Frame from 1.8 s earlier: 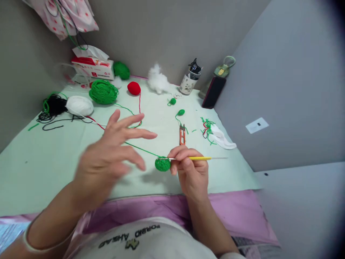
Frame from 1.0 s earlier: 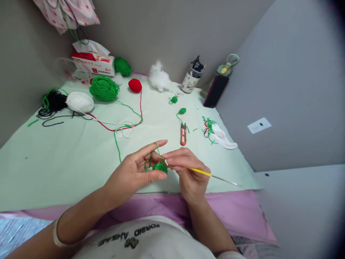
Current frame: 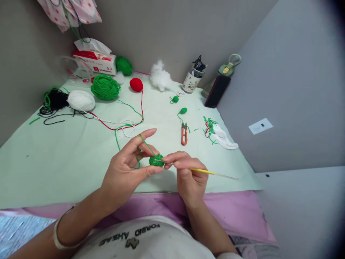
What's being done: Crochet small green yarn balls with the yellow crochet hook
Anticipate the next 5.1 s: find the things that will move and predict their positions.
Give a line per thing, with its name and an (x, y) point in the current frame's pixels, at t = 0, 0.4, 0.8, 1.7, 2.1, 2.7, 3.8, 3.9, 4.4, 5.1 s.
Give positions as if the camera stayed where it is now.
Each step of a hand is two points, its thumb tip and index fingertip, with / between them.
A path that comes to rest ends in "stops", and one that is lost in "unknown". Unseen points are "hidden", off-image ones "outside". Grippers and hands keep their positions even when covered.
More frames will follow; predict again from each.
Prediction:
yellow crochet hook: (199, 170) (203, 187) (206, 177) (205, 192) (205, 166) (200, 167) (189, 179) (174, 194) (199, 160) (177, 188)
small green crocheted ball: (157, 161) (155, 160) (156, 165) (158, 165) (154, 166) (162, 163) (156, 162) (156, 158) (150, 161) (156, 168)
green yarn strand: (144, 140) (142, 143) (145, 149) (150, 142) (150, 142) (156, 147) (145, 143) (146, 142) (150, 146) (156, 147)
left hand: (163, 164)/(154, 131) (160, 166)/(155, 133) (160, 168)/(160, 143) (165, 168)/(160, 133) (160, 164)/(160, 136) (160, 156)/(166, 143) (162, 165)/(153, 131) (161, 161)/(153, 132) (151, 156)/(160, 142) (158, 155)/(163, 142)
right hand: (182, 167)/(173, 167) (178, 175)/(168, 172) (181, 172)/(171, 171) (183, 177)/(174, 173) (187, 163)/(182, 162) (176, 159)/(170, 157) (165, 167)/(159, 160) (165, 169)/(155, 163) (183, 157)/(177, 156) (165, 166)/(156, 159)

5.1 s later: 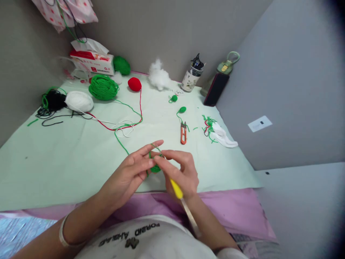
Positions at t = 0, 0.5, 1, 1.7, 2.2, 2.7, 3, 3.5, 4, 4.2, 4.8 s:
yellow crochet hook: (176, 187) (190, 154) (197, 164) (173, 184) (188, 172) (189, 173) (193, 174) (187, 185) (180, 182) (196, 174) (177, 181)
small green crocheted ball: (155, 168) (154, 160) (150, 163) (156, 169) (157, 167) (158, 166) (160, 169) (160, 169) (160, 169) (156, 168) (156, 168)
green yarn strand: (155, 146) (150, 144) (151, 144) (153, 141) (149, 141) (146, 140) (149, 141) (148, 141) (148, 139) (153, 144) (154, 143)
left hand: (157, 154)/(162, 141) (162, 164)/(158, 138) (158, 152)/(162, 140) (161, 152)/(160, 134) (161, 152)/(158, 132) (161, 154)/(154, 129) (163, 154)/(157, 131) (163, 156)/(157, 133) (165, 161)/(154, 129) (161, 151)/(163, 136) (160, 148)/(161, 135)
right hand: (164, 166)/(155, 159) (172, 151)/(165, 150) (176, 157)/(169, 154) (161, 161)/(153, 152) (168, 159)/(161, 153) (168, 160)/(162, 155) (169, 161)/(164, 157) (167, 163)/(162, 157) (166, 162)/(157, 153) (174, 161)/(167, 155) (166, 161)/(157, 153)

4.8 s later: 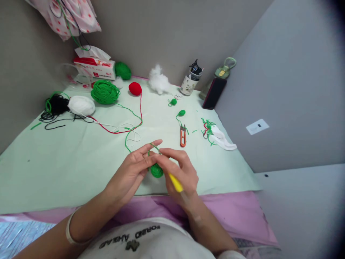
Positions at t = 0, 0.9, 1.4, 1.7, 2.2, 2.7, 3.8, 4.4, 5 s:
yellow crochet hook: (176, 183) (201, 157) (170, 183) (185, 168) (189, 158) (188, 153) (163, 139) (147, 128) (147, 125)
small green crocheted ball: (156, 170) (153, 167) (156, 173) (156, 169) (158, 172) (157, 168) (152, 141) (137, 133) (136, 137)
orange thread snips: (182, 136) (182, 136) (182, 136) (182, 136) (182, 136) (182, 136) (186, 128) (163, 132) (156, 140)
green yarn strand: (154, 146) (151, 144) (154, 144) (149, 141) (153, 144) (153, 142) (148, 117) (140, 112) (136, 111)
left hand: (160, 151)/(161, 138) (159, 152)/(160, 138) (161, 152)/(161, 138) (162, 153)/(156, 132) (166, 156)/(164, 139) (164, 154)/(162, 136) (156, 125)/(158, 120) (145, 117)/(147, 113) (144, 115)/(144, 112)
right hand: (166, 163)/(157, 156) (182, 154)/(177, 153) (165, 162)/(154, 157) (169, 158)/(161, 154) (169, 155)/(162, 152) (172, 149)/(165, 149) (191, 136)/(186, 134) (160, 135)/(158, 134) (154, 146)/(153, 140)

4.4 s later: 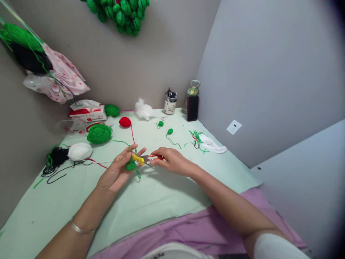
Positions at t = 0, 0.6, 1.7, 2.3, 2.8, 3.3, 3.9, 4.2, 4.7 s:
yellow crochet hook: (138, 159) (137, 156) (158, 150) (164, 144) (167, 139) (166, 140) (163, 143) (165, 141) (163, 144)
small green crocheted ball: (130, 165) (130, 169) hidden (136, 161) (140, 162) (137, 159) (136, 161) (137, 158) (134, 159)
orange thread snips: (153, 158) (150, 166) (153, 171) stops
left hand: (134, 151)/(135, 146) (133, 149)/(133, 146) (148, 161)/(149, 163) (139, 152)/(147, 155) (145, 159)/(146, 159) (140, 154)/(145, 158) (140, 157)/(141, 156) (138, 153)/(143, 151) (141, 158)/(142, 159)
right hand: (150, 161)/(149, 160) (149, 172)/(147, 167) (148, 156)/(150, 163) (152, 148)/(151, 153) (155, 144)/(153, 149) (154, 145)/(152, 150) (150, 147)/(151, 152) (152, 144)/(153, 149) (150, 148)/(151, 153)

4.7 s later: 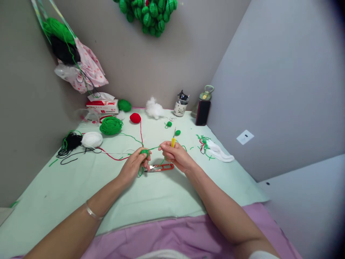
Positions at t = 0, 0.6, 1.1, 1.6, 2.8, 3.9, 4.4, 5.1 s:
yellow crochet hook: (173, 142) (171, 144) (174, 142) (182, 134) (165, 146) (164, 148) (172, 142) (184, 136)
small green crocheted ball: (144, 153) (144, 154) (149, 154) (162, 140) (167, 129) stops
green yarn strand: (137, 142) (138, 141) (139, 142) (138, 162) (152, 151) (150, 151) (153, 151) (166, 160)
left hand: (150, 153)/(150, 154) (149, 154)/(147, 157) (150, 151)/(155, 152) (143, 146)/(146, 144) (152, 153)/(153, 156) (154, 157)/(156, 151) (145, 147)/(146, 149) (156, 163)/(158, 155)
right hand: (160, 145)/(160, 150) (158, 147)/(158, 154) (162, 143)/(161, 149) (173, 134)/(169, 134) (155, 148)/(155, 156) (153, 154)/(153, 151) (161, 146)/(162, 144) (170, 139)/(172, 140)

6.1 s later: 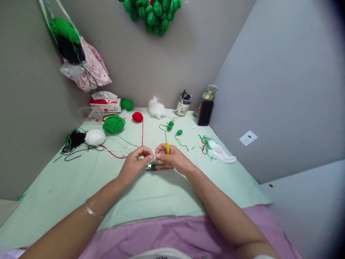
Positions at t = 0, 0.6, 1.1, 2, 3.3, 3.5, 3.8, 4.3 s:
yellow crochet hook: (167, 148) (167, 147) (173, 143) (169, 151) (170, 147) (174, 143) (171, 145) (167, 148)
green yarn strand: (154, 157) (153, 153) (153, 150) (145, 154) (145, 147) (143, 149) (149, 150) (153, 151)
left hand: (154, 155)/(152, 158) (154, 154)/(152, 157) (149, 150)/(147, 143) (154, 152)/(152, 154) (136, 139)/(136, 142) (114, 128)/(115, 127) (141, 142)/(140, 142) (156, 154)/(154, 154)
right hand: (154, 155)/(158, 155) (155, 151)/(155, 152) (160, 145)/(161, 148) (152, 157)/(153, 157) (156, 152)/(158, 154) (160, 146)/(161, 149) (156, 149)/(159, 152) (152, 150)/(154, 156)

